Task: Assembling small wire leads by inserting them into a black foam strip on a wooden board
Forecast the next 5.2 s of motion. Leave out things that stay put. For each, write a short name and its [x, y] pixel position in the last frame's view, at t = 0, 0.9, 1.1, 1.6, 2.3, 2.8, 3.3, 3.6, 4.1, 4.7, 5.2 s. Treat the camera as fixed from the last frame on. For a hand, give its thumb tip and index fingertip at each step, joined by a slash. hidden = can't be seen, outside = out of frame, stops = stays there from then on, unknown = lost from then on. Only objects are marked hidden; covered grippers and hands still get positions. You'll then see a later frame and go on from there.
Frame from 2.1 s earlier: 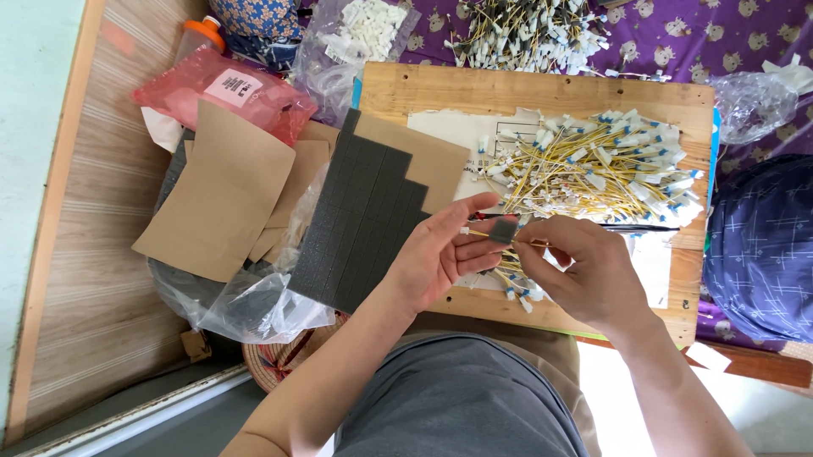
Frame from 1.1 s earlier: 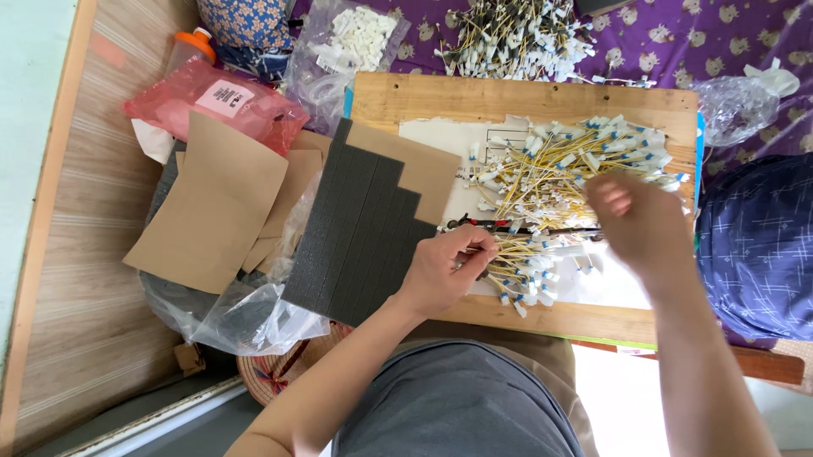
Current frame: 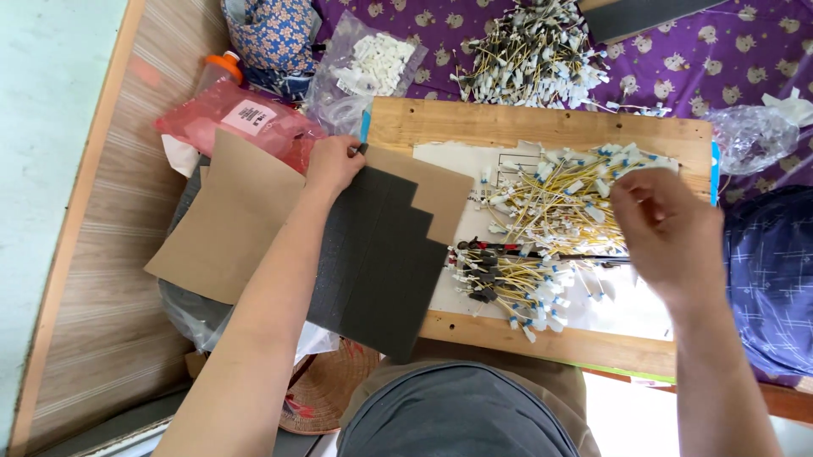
yellow wire lead: [648, 203] [440, 302] [511, 251] [493, 242] [506, 242] [509, 244] [509, 249] [505, 246] [500, 263] [501, 273] [498, 284]
small black foam piece: [357, 150] [336, 147] [329, 146] [439, 242] [491, 252] [492, 253] [491, 239] [489, 228] [482, 262] [486, 272] [492, 277]
left hand: [356, 158]/[361, 150] [307, 135]/[319, 130] [325, 132]/[336, 135] [437, 250]/[439, 228] [492, 262]/[479, 258] [492, 248]/[480, 257] [462, 236]/[509, 252] [443, 226]/[491, 239] [488, 272]/[488, 244] [488, 297]/[482, 223] [489, 293]/[489, 267]
right hand: [617, 194]/[615, 193] [427, 310]/[430, 305] [504, 256]/[499, 249] [493, 247]/[490, 244] [509, 244]/[499, 240] [512, 250]/[506, 242] [510, 246]/[513, 248] [511, 247]/[510, 253] [501, 266]/[503, 271] [506, 278]/[505, 286] [506, 288]/[496, 298]

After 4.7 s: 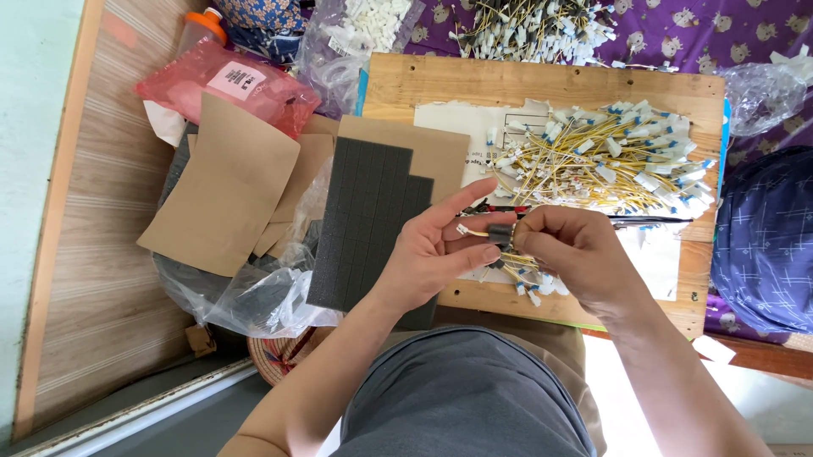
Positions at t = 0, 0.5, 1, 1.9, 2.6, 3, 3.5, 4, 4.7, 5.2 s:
small bunch of yellow wire leads: hidden hidden hidden [584, 138] [540, 187] [505, 207] [535, 195] [538, 196] [561, 195] [573, 206]
small black foam piece: hidden hidden hidden hidden hidden [440, 182] [499, 217] [501, 220] stops
left hand: [501, 258]/[494, 182] [500, 256]/[501, 229] [474, 232]/[481, 225] [405, 173]/[412, 157] [421, 208]/[418, 189] [437, 194]/[425, 185] [498, 226]/[492, 222] [500, 218]/[493, 223] [499, 221]/[518, 236] [509, 236]/[500, 203]
right hand: [518, 240]/[516, 248] [515, 252]/[504, 262] [557, 166]/[542, 165] [578, 129]/[561, 132] [520, 203]/[517, 196] [499, 214]/[498, 205] [515, 214]/[513, 203] [515, 215]/[511, 204] [526, 215]/[529, 211] [528, 226]/[532, 219]

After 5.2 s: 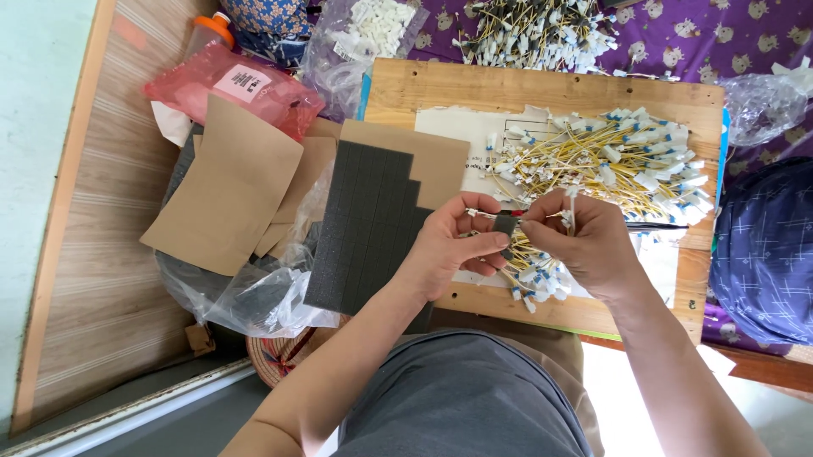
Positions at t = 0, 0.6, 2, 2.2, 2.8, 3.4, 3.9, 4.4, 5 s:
small bunch of yellow wire leads: [570, 213] [560, 229] [572, 262] [529, 247] [542, 217] [542, 209] stops
yellow wire lead: [521, 220] [517, 230] [512, 230] [509, 269] hidden hidden hidden hidden hidden
small black foam piece: hidden hidden hidden hidden hidden hidden [400, 171] [506, 227] [503, 226]
left hand: [506, 242]/[498, 210] [477, 202]/[502, 186] [510, 238]/[516, 217] [513, 212]/[519, 203] [487, 195]/[479, 205] [400, 181]/[411, 158] [411, 180]/[393, 169] [498, 234]/[494, 235] [503, 222]/[494, 229]
right hand: [525, 233]/[530, 226] [518, 235]/[522, 237] [537, 237]/[514, 235] [495, 256]/[483, 240] [506, 222]/[507, 209] [513, 224]/[514, 212] stops

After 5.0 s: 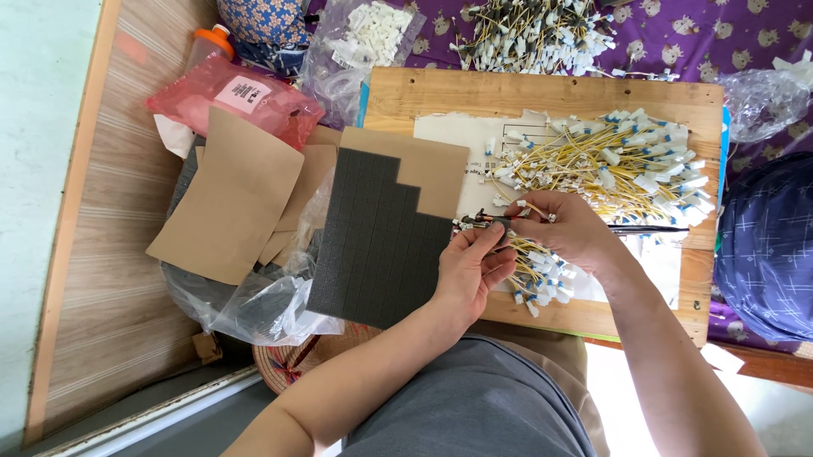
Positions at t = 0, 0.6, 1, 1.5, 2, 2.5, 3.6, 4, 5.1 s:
small bunch of yellow wire leads: [539, 212] [553, 205] [567, 216] [564, 225] [567, 223] [610, 269] [550, 232] [530, 220] [539, 218]
yellow wire lead: [511, 220] [519, 225] [527, 232] [522, 226] [522, 232] [509, 230] hidden hidden hidden
small black foam piece: hidden hidden hidden hidden hidden hidden hidden [383, 178] [498, 229]
left hand: [500, 227]/[491, 234] [500, 234]/[522, 264] [494, 216]/[521, 216] [483, 206]/[505, 203] [515, 250]/[503, 176] [494, 232]/[489, 222] [393, 181]/[399, 152] [395, 186]/[383, 172] [498, 238]/[492, 237]
right hand: [511, 227]/[506, 219] [521, 217]/[520, 213] [529, 235]/[533, 229] [523, 232]/[524, 231] [525, 236]/[526, 238] [576, 250]/[546, 240] [502, 233]/[491, 224] [513, 230]/[507, 211] [515, 230]/[506, 221]

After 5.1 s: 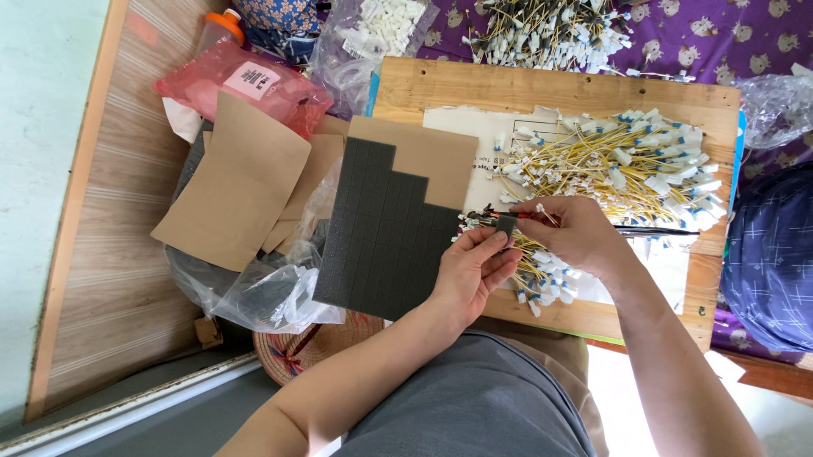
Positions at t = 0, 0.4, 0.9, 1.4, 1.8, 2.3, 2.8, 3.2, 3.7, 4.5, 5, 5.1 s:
small bunch of yellow wire leads: [546, 216] [546, 217] [581, 228] [576, 241] [592, 243] [592, 242] [583, 235] hidden hidden hidden hidden hidden
yellow wire lead: [518, 216] [519, 218] [531, 226] [539, 233] [538, 231] [542, 232] [535, 245] [528, 235] hidden hidden hidden hidden
small black foam piece: [504, 226] [505, 229] [524, 206] [521, 229] [523, 232] [526, 223] [520, 242] hidden hidden hidden hidden hidden
yellow wire lead: hidden hidden hidden hidden hidden hidden hidden [659, 206] [499, 212] [512, 217] stops
small black foam piece: hidden hidden hidden hidden hidden hidden hidden hidden hidden [389, 161] [439, 181] [486, 227]
left hand: [504, 235]/[497, 233] [507, 219]/[497, 230] [476, 199]/[520, 212] [492, 198]/[526, 221] [526, 247]/[525, 217] [510, 234]/[518, 185] [530, 258]/[532, 201] [511, 244]/[523, 237] [485, 206]/[486, 206] [385, 172]/[392, 151] [433, 188]/[420, 178] [477, 229]/[467, 203]
right hand: [522, 228]/[513, 218] [525, 232]/[517, 220] [535, 235]/[540, 236] [538, 234]/[539, 235] [544, 238]/[544, 237] [546, 235]/[546, 246] [537, 250]/[534, 255] [641, 187]/[608, 192] [501, 226]/[493, 204] [519, 219]/[513, 212] [526, 226]/[513, 215] [528, 226]/[514, 216]

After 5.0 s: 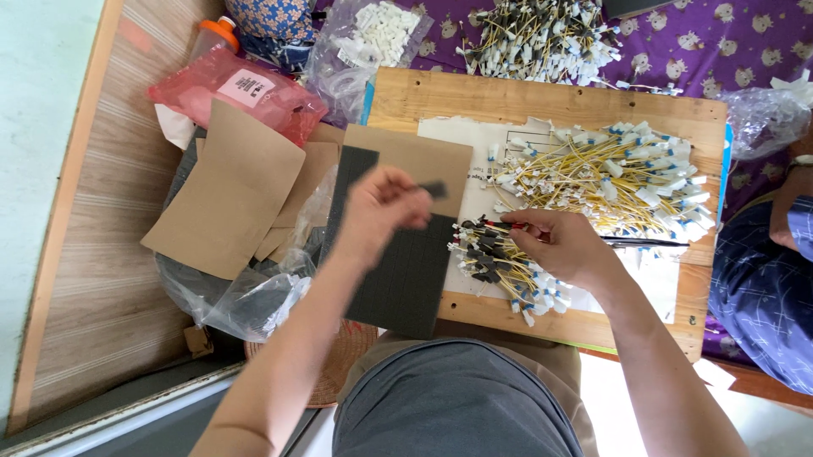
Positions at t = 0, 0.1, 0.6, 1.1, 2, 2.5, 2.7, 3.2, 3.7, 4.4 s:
yellow wire lead: [508, 226] [508, 226] [511, 224] [516, 228] [533, 242] [529, 253] [541, 247] [533, 254] [524, 258] [526, 249]
small black foam piece: [432, 190] [478, 237] [497, 238] [501, 238] [515, 253] [515, 240] [522, 238] [520, 250] [510, 254] hidden
left hand: [425, 198]/[413, 187] [469, 239]/[460, 212] [495, 243]/[489, 245] [506, 228]/[493, 237] [508, 250]/[511, 234] [478, 213]/[504, 212] [504, 241]/[511, 203] [526, 269]/[520, 214] [520, 268]/[520, 236] [512, 256]/[517, 250]
right hand: [517, 235]/[505, 224] [519, 236]/[506, 225] [518, 235]/[505, 225] [520, 240]/[506, 222] [530, 246]/[533, 246] [529, 253]/[529, 252] [538, 251]/[544, 255] [538, 259]/[534, 276] [525, 265]/[518, 257] [554, 164]/[578, 145]

